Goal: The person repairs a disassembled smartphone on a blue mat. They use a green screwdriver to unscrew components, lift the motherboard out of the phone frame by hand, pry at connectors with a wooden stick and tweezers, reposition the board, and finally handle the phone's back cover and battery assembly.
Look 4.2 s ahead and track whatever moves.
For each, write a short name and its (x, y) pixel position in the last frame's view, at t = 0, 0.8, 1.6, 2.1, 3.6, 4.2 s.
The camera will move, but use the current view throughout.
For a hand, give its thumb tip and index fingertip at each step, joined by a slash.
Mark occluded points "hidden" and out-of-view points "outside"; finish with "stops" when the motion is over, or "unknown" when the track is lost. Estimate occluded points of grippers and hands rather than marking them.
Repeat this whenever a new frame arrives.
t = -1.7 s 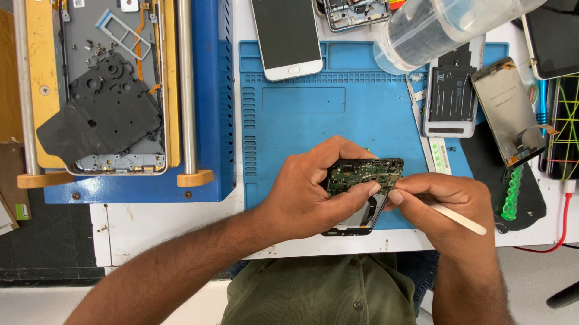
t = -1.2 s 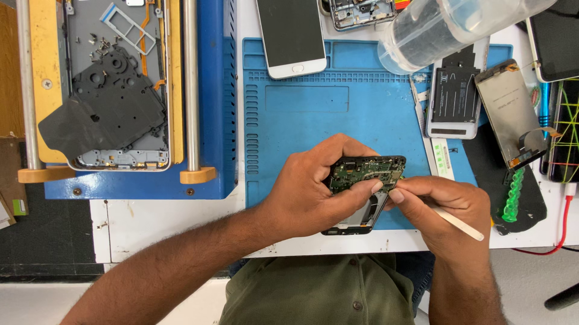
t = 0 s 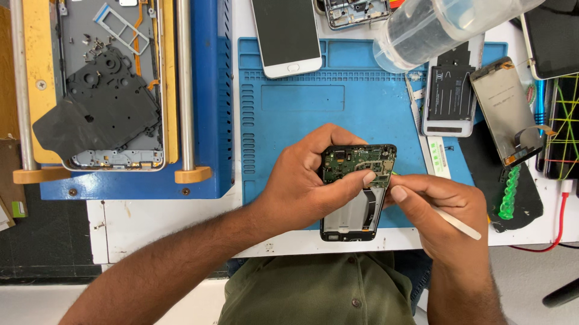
opened smartphone frame with green motherboard: (356, 191) (355, 195) (356, 195) (413, 191) (379, 137) (381, 141)
metal tweezers: (441, 213) (437, 216) (429, 222) (506, 174) (434, 222) (461, 225)
left hand: (366, 180)/(361, 156) (367, 177)/(360, 155) (364, 179)/(356, 156) (371, 184)/(375, 157) (372, 192)/(359, 136) (376, 194)/(364, 131)
right hand: (399, 190)/(391, 178) (393, 198)/(391, 181) (387, 206)/(392, 179) (473, 161)/(488, 141) (395, 195)/(395, 175) (421, 202)/(406, 183)

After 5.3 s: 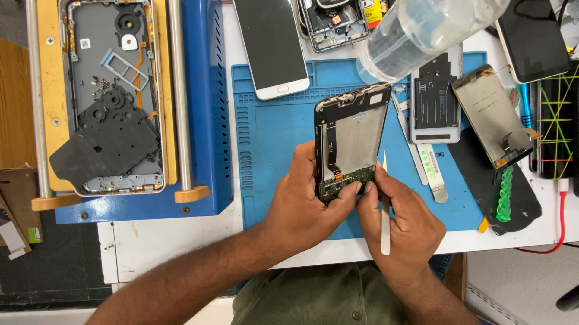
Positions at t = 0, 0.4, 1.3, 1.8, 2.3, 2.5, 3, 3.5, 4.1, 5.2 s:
opened smartphone frame with green motherboard: (351, 143) (346, 141) (358, 146) (358, 144) (357, 144) (358, 146) (360, 145) (364, 148) stops
metal tweezers: (385, 203) (383, 203) (441, 223) (441, 218) (436, 214) (435, 215) (440, 214) (445, 204) (445, 208) (424, 212)
left hand: (354, 188)/(332, 148) (352, 188)/(328, 145) (363, 192)/(348, 141) (362, 192)/(347, 141) (362, 193)/(347, 144) (363, 194)/(348, 145) (363, 195)/(348, 145) (366, 195)/(353, 142) (366, 196)/(352, 142) (367, 198)/(353, 149)
right hand: (366, 187)/(379, 165) (366, 187)/(376, 168) (396, 200)/(389, 185) (399, 197)/(390, 185) (397, 195)/(389, 188) (396, 195)/(389, 189) (398, 197)/(390, 190) (406, 199)/(396, 193) (405, 197)/(393, 195) (386, 199)/(390, 194)

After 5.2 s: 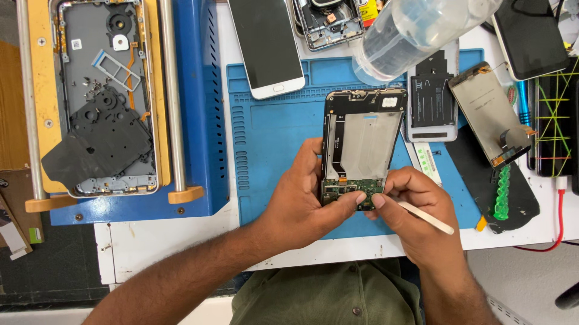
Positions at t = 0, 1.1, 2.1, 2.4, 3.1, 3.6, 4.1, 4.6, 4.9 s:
opened smartphone frame with green motherboard: (359, 148) (338, 200) (334, 224) (346, 218) (357, 185) (352, 183) (352, 184) (358, 178) (363, 172)
metal tweezers: (414, 210) (408, 273) (402, 183) (418, 218) (418, 218) (418, 218) (418, 218) (418, 218) hidden
black phone battery: (432, 101) (432, 101) (432, 101) (432, 101) (432, 101) (426, 112) (464, 108) (512, 102) (414, 180)
left hand: (358, 197)/(345, 148) (309, 158)/(335, 133) (333, 163)/(342, 146) (342, 161)/(348, 151) (348, 174)/(360, 159) (343, 175)/(351, 144) (341, 184)/(348, 146) (341, 204)/(350, 137) (344, 205)/(348, 136)
right hand: (379, 197)/(382, 192) (374, 258)/(381, 213) (394, 232)/(389, 212) (391, 253)/(398, 225) (383, 231)/(389, 190) (442, 156)/(439, 102) (469, 126)/(448, 84) (576, 118)/outside (443, 218)/(467, 172)

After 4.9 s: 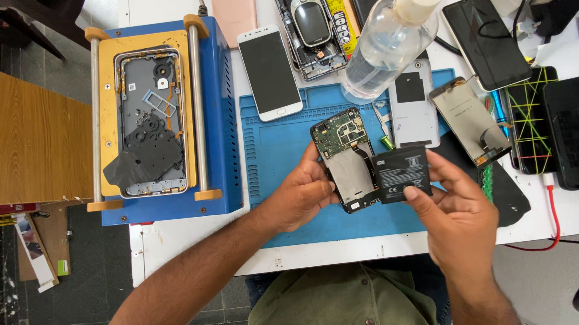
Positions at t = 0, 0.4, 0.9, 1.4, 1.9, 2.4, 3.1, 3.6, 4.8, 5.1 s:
opened smartphone frame with green motherboard: (348, 160) (352, 161) (349, 161) (351, 180) (356, 180) (359, 185) (342, 168) (351, 176) (345, 170) (345, 175)
black phone battery: (402, 174) (361, 179) (353, 177) (348, 196) (349, 194) (351, 201) (340, 187) (349, 195) (343, 186) (343, 191)
left hand: (333, 186)/(335, 133) (332, 189)/(335, 135) (341, 182)/(340, 136) (346, 190)/(352, 147) (346, 196)/(352, 158) (348, 197)/(357, 161) (337, 176)/(342, 136) (345, 184)/(351, 145) (333, 173)/(346, 138) (337, 168)/(348, 144)
right hand: (413, 189)/(428, 150) (371, 197)/(384, 163) (359, 194)/(369, 165) (368, 178)/(383, 129) (368, 189)/(388, 137) (363, 182)/(387, 146) (345, 158)/(347, 118) (355, 167)/(358, 131) (367, 158)/(355, 121) (370, 162)/(353, 124)

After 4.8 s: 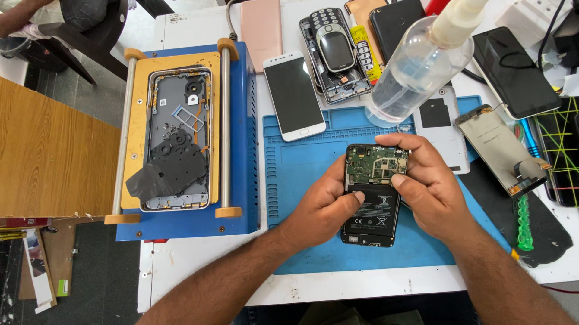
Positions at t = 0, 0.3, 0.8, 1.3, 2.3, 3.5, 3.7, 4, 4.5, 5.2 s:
opened smartphone frame with green motherboard: (373, 194) (372, 199) (365, 199) (364, 198) (357, 201) (369, 182) (372, 182) (374, 180) (375, 179) (380, 182)
black phone battery: (372, 211) (371, 216) (364, 216) (362, 216) (359, 216) (369, 198) (372, 198) (373, 195) (374, 195) (380, 198)
left hand: (359, 197)/(373, 160) (365, 192)/(376, 166) (361, 187)/(372, 169) (361, 186)/(371, 172) (353, 186)/(364, 168) (365, 165)/(371, 151) (368, 162)/(374, 147) (370, 162)/(376, 146) (372, 160)/(377, 126) (386, 185)/(374, 124)
right hand: (397, 181)/(384, 142) (401, 186)/(382, 144) (403, 192)/(377, 144) (386, 191)/(374, 140) (490, 151)/(485, 123) (437, 145)/(438, 142) (445, 136)/(450, 135) (442, 146)/(441, 135) (421, 149)/(441, 145) (427, 149)/(438, 152)

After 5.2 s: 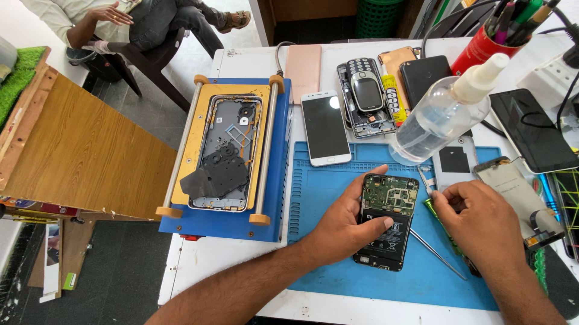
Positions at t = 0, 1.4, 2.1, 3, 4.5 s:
opened smartphone frame with green motherboard: (385, 221) (372, 240) (371, 257) (367, 268) (367, 268)
black phone battery: (384, 236) (373, 240) (357, 273) stops
silver phone back cover with black patch: (455, 172) (401, 206) (433, 191) (410, 198) (391, 182)
left hand: (390, 224)/(385, 169) (374, 210)/(384, 213) (386, 257)/(381, 188) (367, 194)/(371, 175) (342, 182)/(350, 151)
right hand: (434, 197)/(445, 201) (449, 233)/(467, 212) (485, 201)/(492, 198) (448, 195)/(450, 189) (429, 193)/(443, 189)

